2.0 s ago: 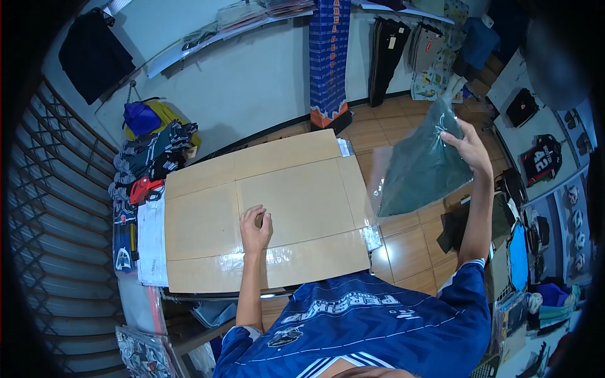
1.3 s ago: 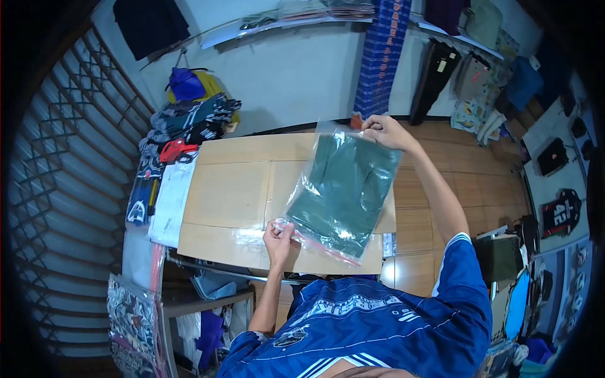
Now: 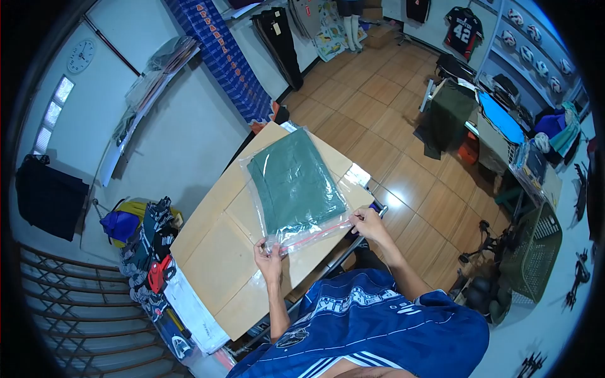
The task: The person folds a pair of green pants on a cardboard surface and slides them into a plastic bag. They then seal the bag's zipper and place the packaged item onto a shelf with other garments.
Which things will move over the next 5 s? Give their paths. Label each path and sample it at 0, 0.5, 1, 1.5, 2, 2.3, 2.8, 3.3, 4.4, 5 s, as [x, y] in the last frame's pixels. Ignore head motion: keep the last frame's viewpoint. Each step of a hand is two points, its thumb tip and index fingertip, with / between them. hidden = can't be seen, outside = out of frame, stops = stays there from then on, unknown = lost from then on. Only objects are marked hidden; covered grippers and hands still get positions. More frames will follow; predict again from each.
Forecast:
green pants in clear zip bag: [294, 189] [295, 203] stops
left hand: [276, 244]/[266, 239] [263, 260]/[259, 255] [263, 261]/[258, 256] [263, 261]/[256, 256] [267, 260]/[258, 255] [268, 260]/[260, 255] [271, 260]/[264, 253] [275, 258]/[269, 252] [281, 257]/[276, 253] [285, 256]/[281, 251]
right hand: [350, 217]/[350, 220] [350, 238]/[349, 241] [348, 240]/[346, 243] [344, 243]/[342, 246] [340, 244]/[338, 247] [339, 245]/[338, 247] [336, 245]/[334, 249] [331, 245]/[330, 250] [326, 247]/[326, 252] [322, 250]/[323, 253]

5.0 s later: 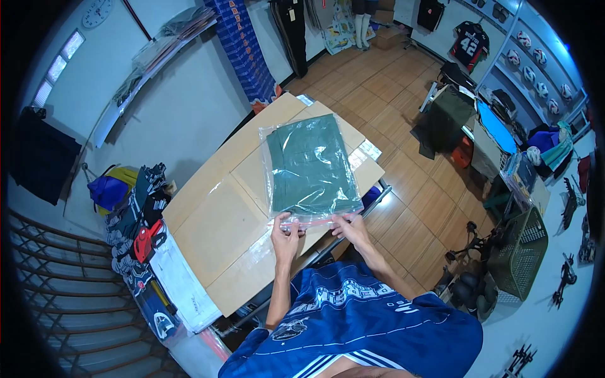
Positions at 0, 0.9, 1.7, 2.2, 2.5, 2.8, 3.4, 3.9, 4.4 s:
green pants in clear zip bag: [311, 170] [310, 171] [312, 172] [311, 171] [312, 171] [311, 170] [336, 178] [439, 170] [448, 142]
left hand: [296, 220]/[291, 215] [305, 219]/[301, 216] [283, 224]/[274, 221] [275, 228]/[270, 221] [268, 220]/[256, 212] [277, 198]/[259, 188] [305, 185]/[294, 178] [425, 157]/[422, 135] [437, 130]/[434, 121]
right hand: [333, 216]/[332, 221] [330, 218]/[328, 221] [351, 210]/[349, 215] [364, 204]/[360, 211] [371, 194]/[374, 193] [349, 175]/[359, 166] [370, 186]/[375, 159] [461, 180]/[454, 163] [469, 148]/[463, 140]

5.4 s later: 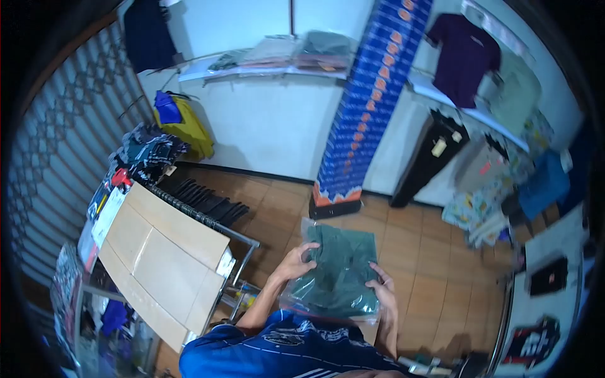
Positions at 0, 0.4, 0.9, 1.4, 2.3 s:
green pants in clear zip bag: [338, 270] [314, 208] [285, 145] [243, 100] [224, 55]
left hand: [313, 265]/[318, 246] [296, 213]/[290, 198] [268, 149]/[265, 138] [230, 112]/[226, 103] [209, 59]/[213, 52]
right hand: [367, 286]/[370, 264] [346, 207]/[338, 193] [311, 141]/[305, 132] [264, 100]/[258, 92] [231, 54]/[237, 48]

